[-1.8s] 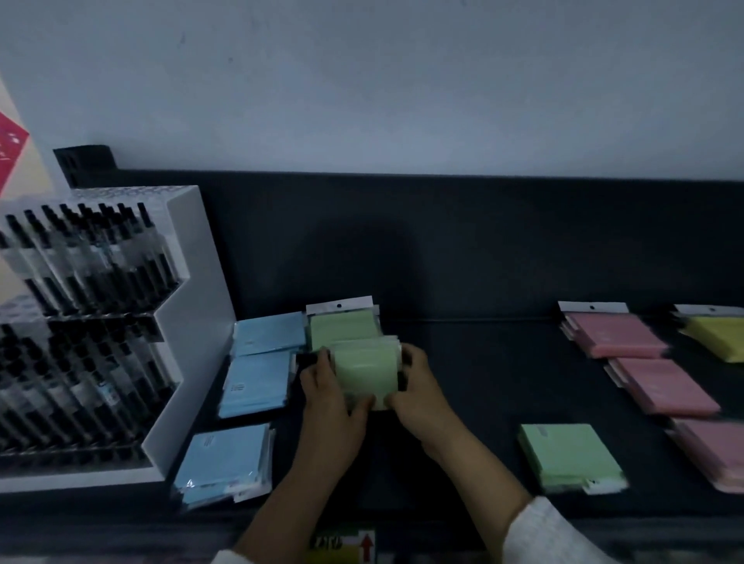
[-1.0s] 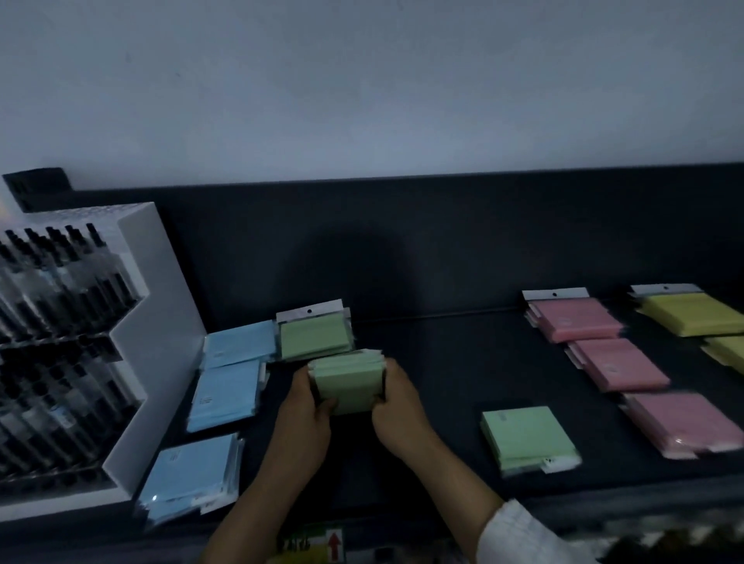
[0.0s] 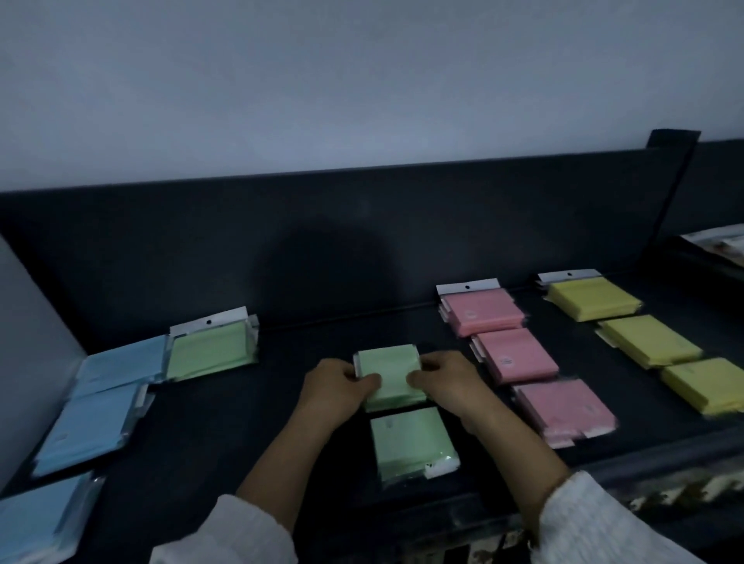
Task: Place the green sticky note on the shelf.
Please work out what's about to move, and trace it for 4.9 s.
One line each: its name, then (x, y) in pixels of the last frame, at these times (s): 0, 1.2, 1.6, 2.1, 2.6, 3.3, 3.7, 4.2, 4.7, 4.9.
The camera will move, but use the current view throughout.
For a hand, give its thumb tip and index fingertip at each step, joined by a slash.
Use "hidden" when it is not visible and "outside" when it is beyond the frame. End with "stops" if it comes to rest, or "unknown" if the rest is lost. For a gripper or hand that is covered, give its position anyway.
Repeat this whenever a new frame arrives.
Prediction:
wide green sticky note stack with white hang tab: (212, 348) (212, 348) (213, 342) (213, 340) (220, 344) (243, 343) (245, 343) (238, 342) (222, 293) (273, 255)
left hand: (378, 375)/(368, 385) (201, 357)/(185, 335) (197, 362)/(180, 338) (201, 355)/(188, 334) (197, 354)/(164, 322) (216, 355)/(183, 319) (213, 356)/(203, 329) (210, 356)/(194, 331) (202, 308)/(180, 293) (253, 267)/(231, 259)
right hand: (411, 377)/(403, 373) (234, 338)/(270, 315) (234, 335)/(279, 321) (224, 333)/(263, 311) (246, 352)/(238, 318) (267, 356)/(268, 315) (266, 358)/(266, 323) (258, 357)/(260, 319) (264, 301)/(263, 259) (315, 264)/(311, 237)

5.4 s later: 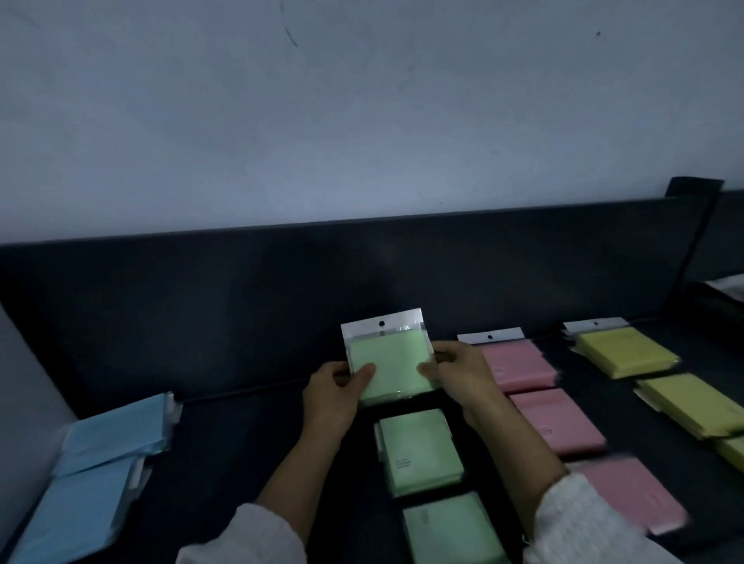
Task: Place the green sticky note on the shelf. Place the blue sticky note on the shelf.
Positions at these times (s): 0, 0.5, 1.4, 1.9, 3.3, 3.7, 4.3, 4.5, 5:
wide green sticky note stack with white hang tab: (391, 359) (393, 379) stops
square blue sticky note stack: outside outside outside outside outside outside (205, 561) outside outside
left hand: (371, 363)/(356, 365) (358, 377)/(357, 378) (343, 384)/(329, 365) (104, 539)/(79, 502) outside outside/(110, 556) outside/(163, 546) outside outside
right hand: (421, 372)/(414, 355) (421, 378)/(419, 378) (412, 343)/(414, 330) (197, 509)/(212, 453) outside outside/(182, 556) outside/(218, 539) outside outside

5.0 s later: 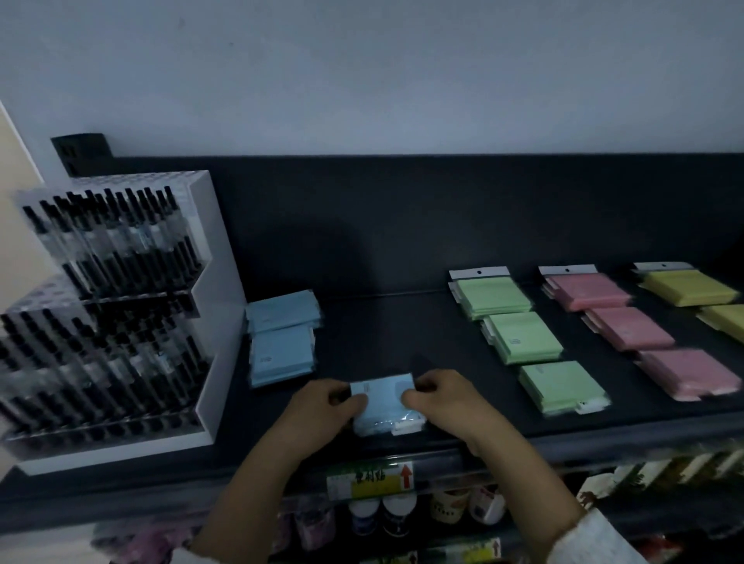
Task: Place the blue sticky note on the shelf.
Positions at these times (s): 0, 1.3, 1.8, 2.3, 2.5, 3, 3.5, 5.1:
square blue sticky note stack: (282, 354) (294, 345) (371, 314) (377, 332) (377, 332) (373, 331) (372, 348) (375, 359)
left hand: (367, 392)/(365, 390) (298, 350)/(265, 324) (353, 308)/(347, 284) (362, 340)/(363, 314) (360, 340)/(363, 317) (354, 329)/(351, 321) (353, 335)/(342, 330) (277, 317)/(265, 299)
right hand: (402, 393)/(401, 395) (303, 355)/(308, 342) (382, 323)/(383, 299) (396, 344)/(390, 308) (394, 340)/(388, 310) (391, 331)/(396, 315) (390, 341)/(391, 351) (297, 304)/(297, 303)

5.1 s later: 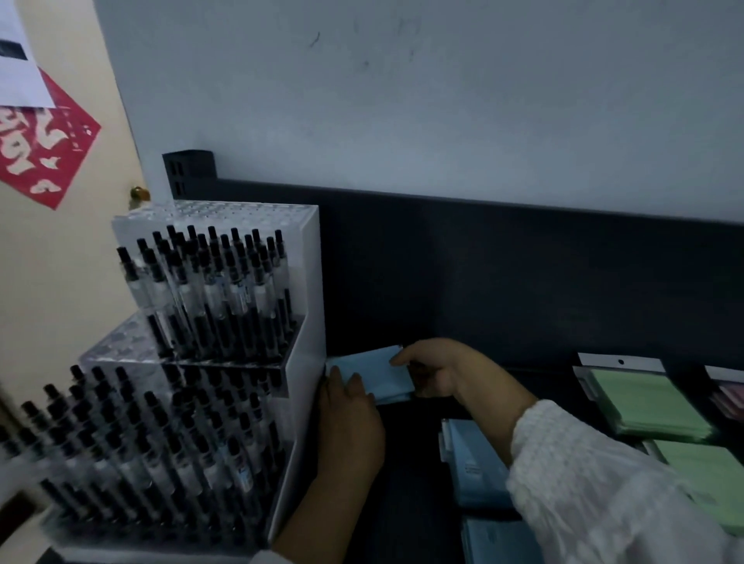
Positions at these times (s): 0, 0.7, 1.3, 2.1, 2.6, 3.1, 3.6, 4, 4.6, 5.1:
square blue sticky note stack: (475, 463) (475, 463) (475, 463) (475, 463) (475, 463) (475, 463) (475, 463) (475, 463) (483, 451) (453, 437)
wide blue sticky note stack: (372, 374) (450, 351) (465, 372) (468, 375) (468, 368) (464, 384) stops
left hand: (364, 385)/(351, 356) (420, 366)/(391, 329) (437, 373)/(430, 341) (439, 385)/(436, 347) (440, 370)/(446, 357) (440, 375)/(425, 370) (439, 362)/(434, 391) (460, 422)/(443, 450) (472, 459)/(446, 494) (719, 550)/(682, 497)
right hand: (387, 369)/(387, 367) (480, 367)/(472, 327) (496, 384)/(486, 355) (498, 391)/(499, 353) (503, 374)/(503, 368) (500, 378)/(503, 377) (503, 376)/(497, 393) (532, 403)/(528, 411) (525, 466)/(534, 484) outside

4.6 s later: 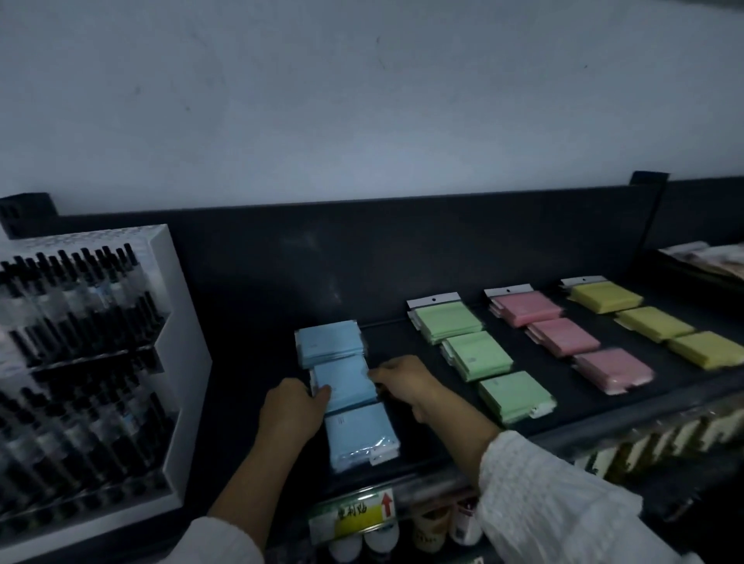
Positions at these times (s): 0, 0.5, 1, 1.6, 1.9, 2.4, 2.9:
square blue sticky note stack: (344, 383) (324, 382) stops
square green sticky note stack: (517, 397) (517, 397) (517, 397) (528, 395) stops
left hand: (328, 384)/(312, 411) (443, 368)/(430, 350) (522, 384)/(468, 369) (503, 398)/(477, 392) (500, 395)/(477, 391) (631, 382)/(587, 362) (618, 394)/(617, 409)
right hand: (364, 376)/(370, 385) (478, 340)/(467, 336) (646, 352)/(629, 332) (566, 391)/(598, 402) (564, 394)/(604, 404) (627, 353)/(630, 340) (633, 363)/(629, 365)

